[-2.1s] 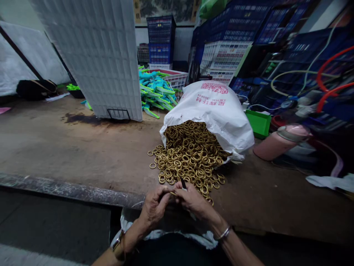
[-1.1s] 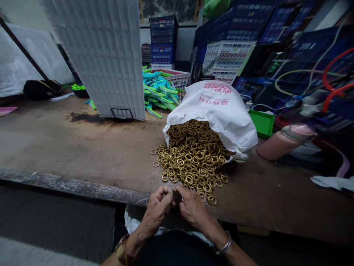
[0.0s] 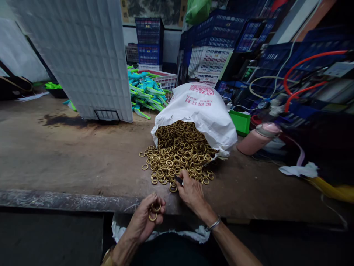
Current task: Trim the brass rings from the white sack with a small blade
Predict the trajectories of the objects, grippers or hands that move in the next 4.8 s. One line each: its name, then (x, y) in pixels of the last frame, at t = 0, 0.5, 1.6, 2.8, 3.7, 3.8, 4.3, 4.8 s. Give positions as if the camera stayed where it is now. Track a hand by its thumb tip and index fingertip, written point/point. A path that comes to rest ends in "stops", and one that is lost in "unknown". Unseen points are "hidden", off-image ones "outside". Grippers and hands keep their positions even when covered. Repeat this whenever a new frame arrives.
small blade with white taped handle: (179, 180) (177, 188) (169, 201) (177, 189) (175, 186) (175, 187) (169, 195) (201, 186)
brass ring: (173, 188) (165, 191) (164, 196) hidden hidden hidden hidden hidden
brass ring: hidden hidden hidden (164, 189) (164, 188) (164, 189) (164, 192) (169, 197)
handful of brass rings: (153, 215) hidden hidden hidden hidden hidden hidden (160, 215)
left hand: (158, 194)/(160, 201) (167, 191)/(167, 195) (164, 198)/(161, 207) (163, 189)/(163, 185) (165, 188)/(165, 196) (165, 188)/(164, 197) (165, 191)/(163, 199) (168, 197)/(170, 207)
right hand: (180, 182)/(180, 178) (167, 188)/(170, 192) (175, 204)/(168, 200) (169, 187)/(171, 193) (165, 184)/(167, 192) (166, 184)/(167, 192) (175, 202)/(166, 196) (200, 188)/(195, 186)

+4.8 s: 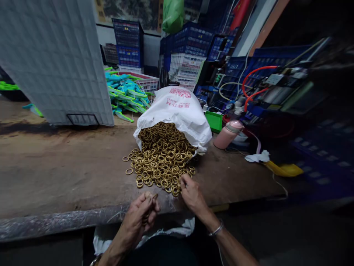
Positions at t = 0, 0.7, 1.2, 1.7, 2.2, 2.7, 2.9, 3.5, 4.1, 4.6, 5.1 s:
small blade with white taped handle: (184, 183) (193, 179) (176, 194) (173, 189) (166, 195) (161, 201) (161, 200) (187, 191) (187, 195) (187, 192) (183, 200)
brass ring: (154, 197) (156, 208) hidden hidden hidden hidden hidden hidden hidden hidden hidden
brass ring: hidden hidden (164, 192) (162, 195) (159, 194) (157, 195) (156, 196) (155, 200) (147, 210) hidden hidden
handful of brass rings: (146, 217) (153, 213) hidden hidden hidden hidden hidden (147, 218) (146, 215) (150, 216) hidden
left hand: (153, 198)/(156, 207) (159, 194)/(159, 198) (164, 192)/(163, 197) (163, 194)/(163, 199) (159, 194)/(157, 199) (158, 195)/(155, 202) (158, 195)/(154, 204) (154, 200)/(158, 210) (150, 195)/(152, 200) (159, 197)/(157, 203) (166, 194)/(166, 191)
right hand: (184, 184)/(179, 183) (191, 178)/(188, 177) (165, 191)/(168, 198) (163, 188)/(167, 197) (165, 195)/(162, 198) (169, 204)/(161, 200) (170, 202)/(161, 198) (185, 191)/(182, 193) (186, 194)/(186, 189) (187, 193)/(187, 190) (174, 195)/(175, 201)

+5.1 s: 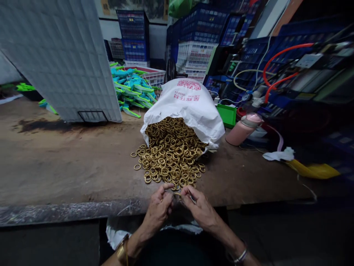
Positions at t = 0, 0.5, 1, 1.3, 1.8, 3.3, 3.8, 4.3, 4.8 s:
small blade with white taped handle: (192, 199) (183, 194) (183, 188) (173, 198) (192, 187) (178, 194) (177, 188) (187, 184) (186, 192)
brass ring: (177, 195) (171, 194) (171, 194) (169, 193) (168, 196) hidden hidden hidden hidden
brass ring: hidden hidden hidden hidden hidden hidden hidden (183, 197) (172, 190)
handful of brass rings: hidden hidden hidden hidden hidden (152, 211) (153, 210) (157, 202) (161, 194)
left hand: (174, 192)/(174, 188) (173, 195)/(172, 203) (171, 194)/(170, 202) (170, 194)/(168, 201) (166, 197)/(167, 206) (161, 194)/(159, 197) (161, 193)/(159, 196) (166, 188)/(166, 191) (173, 188)/(172, 192)
right hand: (183, 193)/(183, 199) (172, 191)/(176, 198) (174, 186)/(174, 195) (178, 203)/(171, 198) (193, 190)/(187, 186) (183, 199)/(178, 194) (178, 189)/(177, 182) (181, 183)/(179, 185) (175, 188)/(177, 195)

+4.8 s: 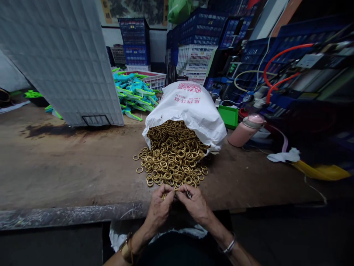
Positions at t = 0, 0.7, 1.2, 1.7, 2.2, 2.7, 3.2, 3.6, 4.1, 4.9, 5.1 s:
small blade with white taped handle: (189, 195) (185, 190) (182, 192) (179, 199) (173, 203) (205, 199) (202, 195) (188, 200) (183, 199) (177, 202) (176, 203)
brass ring: (175, 193) (172, 192) (169, 195) (168, 195) (167, 199) (167, 202) (163, 212) hidden hidden hidden hidden
brass ring: hidden hidden hidden hidden hidden (195, 193) (195, 193) (176, 196) (172, 198) stops
handful of brass rings: (164, 197) hidden hidden hidden hidden (160, 218) (162, 217) (161, 212) (161, 206) stops
left hand: (176, 191)/(174, 196) (171, 192)/(171, 194) (168, 195)/(167, 201) (166, 195)/(164, 200) (168, 201)/(165, 209) (167, 198)/(170, 204) (167, 199)/(166, 202) (174, 197)/(173, 196) (174, 198)/(172, 206) stops
right hand: (177, 191)/(179, 198) (174, 187)/(175, 198) (171, 194)/(170, 198) (172, 196)/(169, 201) (182, 205)/(172, 201) (202, 197)/(202, 193) (200, 195)/(201, 193) (182, 196)/(181, 197) (173, 194)/(176, 200) (184, 208)/(174, 203) (184, 210)/(174, 203)

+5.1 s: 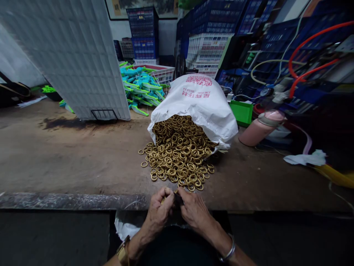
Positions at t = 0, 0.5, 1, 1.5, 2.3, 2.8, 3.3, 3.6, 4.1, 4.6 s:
small blade with white taped handle: (179, 199) (180, 188) (171, 179) (182, 187) (179, 190) (179, 189) (179, 187) (178, 188) (170, 196) (170, 198)
brass ring: (175, 193) (164, 218) hidden hidden hidden hidden hidden hidden hidden hidden
brass ring: hidden hidden hidden (174, 183) (166, 193) (167, 192) (167, 191) (167, 191) (163, 193) (164, 195)
left hand: (175, 194)/(172, 201) (164, 220)/(159, 227) (145, 215)/(142, 215) (156, 219)/(157, 227) (167, 193)/(169, 198) (168, 191)/(168, 201) (166, 191)/(167, 198) (164, 190)/(164, 198) (164, 194)/(162, 203) (162, 196)/(162, 202)
right hand: (187, 206)/(177, 198) (188, 193)/(179, 186) (178, 181)/(172, 177) (175, 184)/(174, 188) (169, 188)/(170, 198) (169, 188)/(171, 195) (169, 186)/(168, 192) (170, 186)/(168, 193) (178, 200)/(170, 195) (176, 204)/(167, 199)

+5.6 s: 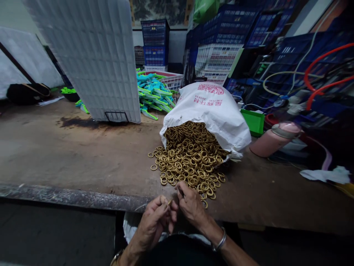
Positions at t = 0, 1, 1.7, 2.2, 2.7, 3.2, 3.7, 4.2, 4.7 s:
small blade with white taped handle: (181, 192) (161, 178) (182, 185) (187, 184) (183, 188) (183, 193) (176, 197) (185, 179) (183, 178)
brass ring: (169, 203) (146, 202) hidden hidden hidden hidden hidden (162, 220) (159, 213)
brass ring: hidden (162, 182) (170, 193) (176, 196) (173, 193) (175, 191) (168, 192) (169, 203) (162, 205)
left hand: (167, 203)/(170, 208) (147, 189)/(149, 191) (166, 189)/(167, 190) (174, 200)/(179, 195) (177, 195)/(177, 201) (174, 189)/(173, 198) (172, 192)/(171, 199) (168, 197)/(173, 205) (165, 193)/(165, 199)
right hand: (181, 193)/(176, 192) (167, 180)/(164, 180) (171, 189)/(174, 195) (177, 187)/(179, 194) (174, 189)/(175, 195) (181, 193)/(176, 195) (184, 204)/(175, 196) (187, 183)/(186, 180) (187, 182)/(185, 181)

